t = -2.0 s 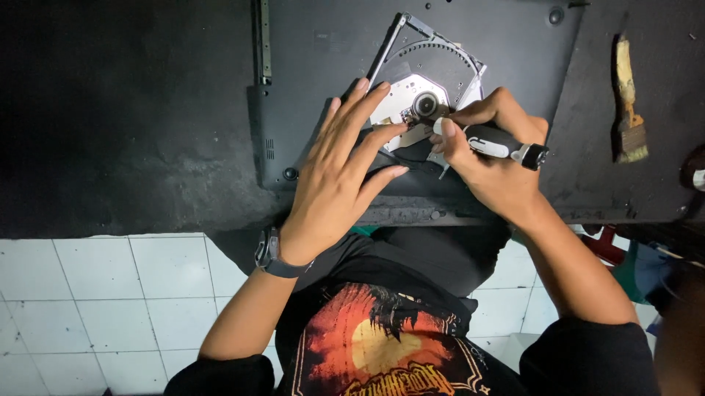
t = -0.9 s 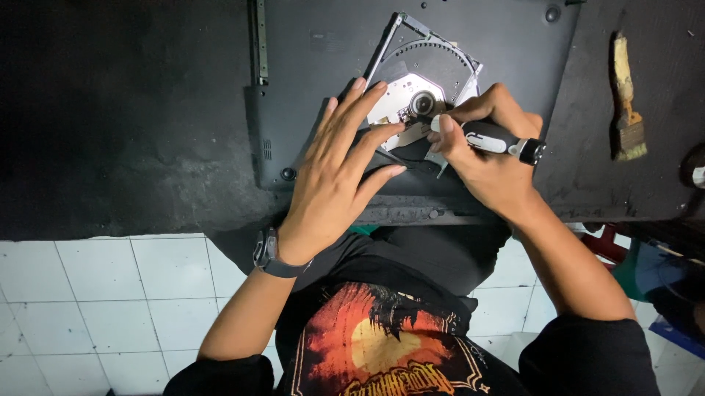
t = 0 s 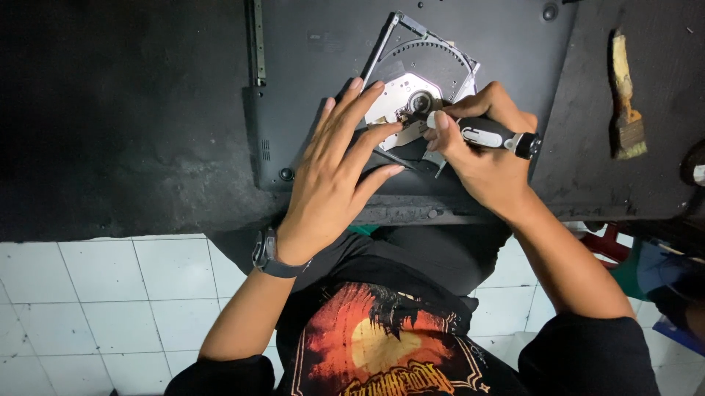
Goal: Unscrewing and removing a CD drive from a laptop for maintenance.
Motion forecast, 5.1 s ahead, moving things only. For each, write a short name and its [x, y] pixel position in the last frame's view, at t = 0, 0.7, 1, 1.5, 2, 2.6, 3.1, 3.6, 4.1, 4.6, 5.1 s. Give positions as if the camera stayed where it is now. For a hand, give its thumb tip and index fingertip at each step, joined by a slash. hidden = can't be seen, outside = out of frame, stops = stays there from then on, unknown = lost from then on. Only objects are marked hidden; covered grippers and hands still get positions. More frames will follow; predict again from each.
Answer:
slim black and silver CD drive: [413, 95] [412, 94] [412, 94] [413, 95] [417, 95] [420, 95] [420, 95] [420, 95] [422, 96] [426, 84] [420, 99]
black and white screwdriver: [479, 132] [480, 131] [481, 130] [527, 113] [548, 17] [535, 17] [536, 22] [536, 22] [538, 19] outside outside
left hand: [401, 163]/[400, 129] [401, 162]/[401, 129] [401, 162]/[401, 129] [401, 162]/[402, 127] [403, 163]/[404, 136] [408, 162]/[410, 126] [407, 159]/[410, 121] [407, 158]/[406, 110] [409, 160]/[406, 104] [419, 149]/[396, 98] [420, 151]/[394, 42]
right hand: [437, 113]/[459, 121] [436, 109]/[457, 121] [439, 108]/[459, 122] [491, 84]/[506, 86] outside outside outside/[489, 5] outside/[488, 8] outside/[486, 14] outside/[502, 2] outside

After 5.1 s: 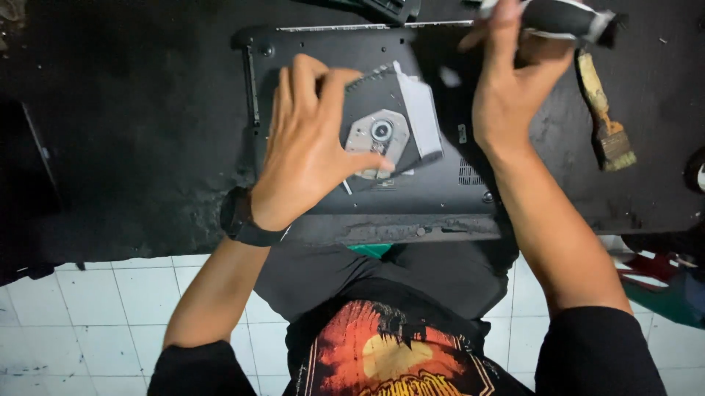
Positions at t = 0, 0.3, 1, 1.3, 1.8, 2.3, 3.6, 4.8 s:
slim black and silver CD drive: [383, 124] [370, 71] [397, 45] stops
black and white screwdriver: [542, 15] [588, 44] [489, 68] [492, 62] stops
left hand: [391, 171]/[351, 80] [363, 68]/[330, 53] [378, 36]/[377, 15] [374, 35]/[374, 11] [375, 36]/[377, 12] [382, 41]/[380, 8] stops
right hand: [508, 6]/[507, 17] [565, 10]/outside [446, 59]/[467, 54] [451, 55]/[465, 52] [446, 52]/[462, 54] stops

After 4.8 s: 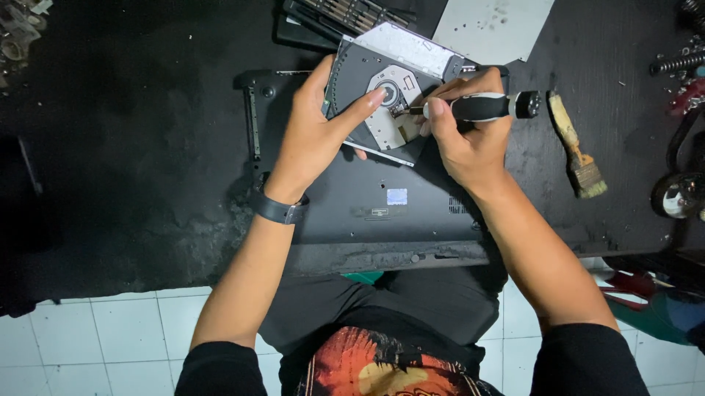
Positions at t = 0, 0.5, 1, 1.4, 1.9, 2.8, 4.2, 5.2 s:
black and white screwdriver: [475, 107] [477, 107] [481, 102] [481, 103] [471, 105] [480, 102] [492, 112] [471, 116]
left hand: [381, 94]/[376, 67] [381, 94]/[376, 65] [380, 95]/[375, 66] [381, 94]/[375, 68] [380, 96]/[376, 67] [380, 95]/[375, 66] [370, 84]/[369, 63] [375, 85]/[375, 68]
right hand: [433, 99]/[449, 102] [438, 98]/[451, 103] [442, 92]/[456, 95] [441, 95]/[453, 95] [430, 97]/[445, 98] [438, 95]/[452, 96] [457, 95]/[471, 106] [433, 96]/[447, 99]

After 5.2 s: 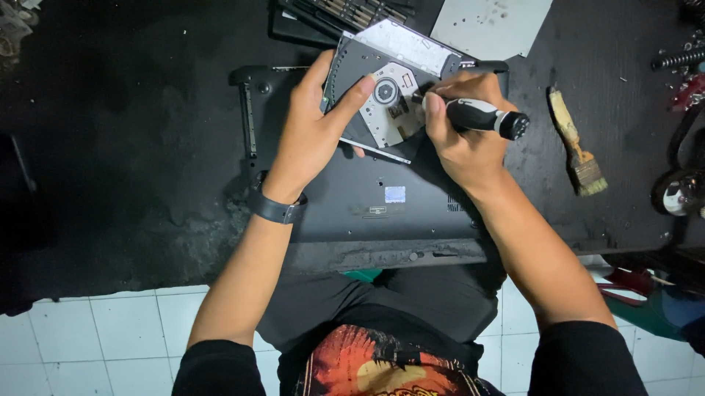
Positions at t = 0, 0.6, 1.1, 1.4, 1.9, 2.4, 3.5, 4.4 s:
left hand: [372, 82]/[372, 64] [370, 83]/[367, 59] [367, 81]/[364, 57] [368, 82]/[367, 58] [363, 79]/[360, 54] [368, 82]/[364, 51] [363, 78]/[357, 44] [365, 80]/[363, 47]
right hand: [431, 93]/[445, 95] [431, 96]/[448, 101] [436, 102]/[450, 121] [434, 98]/[449, 104] [436, 101]/[451, 117] [430, 97]/[445, 95] [435, 100]/[452, 116] [435, 97]/[451, 107]

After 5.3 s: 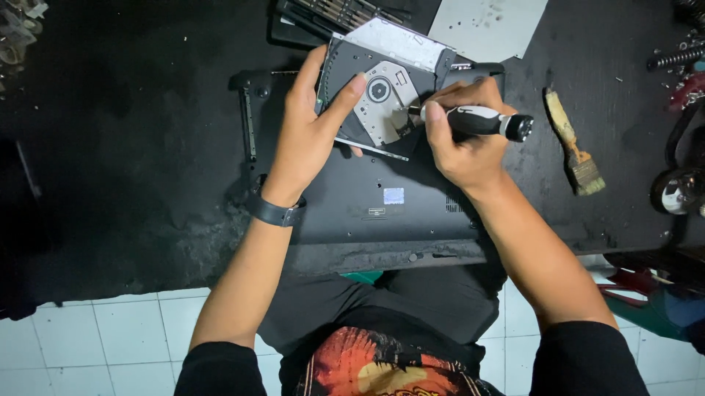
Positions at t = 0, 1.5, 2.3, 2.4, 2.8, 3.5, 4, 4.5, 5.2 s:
right hand: [431, 101]/[444, 107] [448, 101]/[461, 109] [429, 102]/[444, 120] [423, 104]/[445, 121] [429, 102]/[445, 118] [431, 107]/[452, 128] [431, 103]/[447, 122] [429, 100]/[442, 113] [425, 98]/[439, 102]

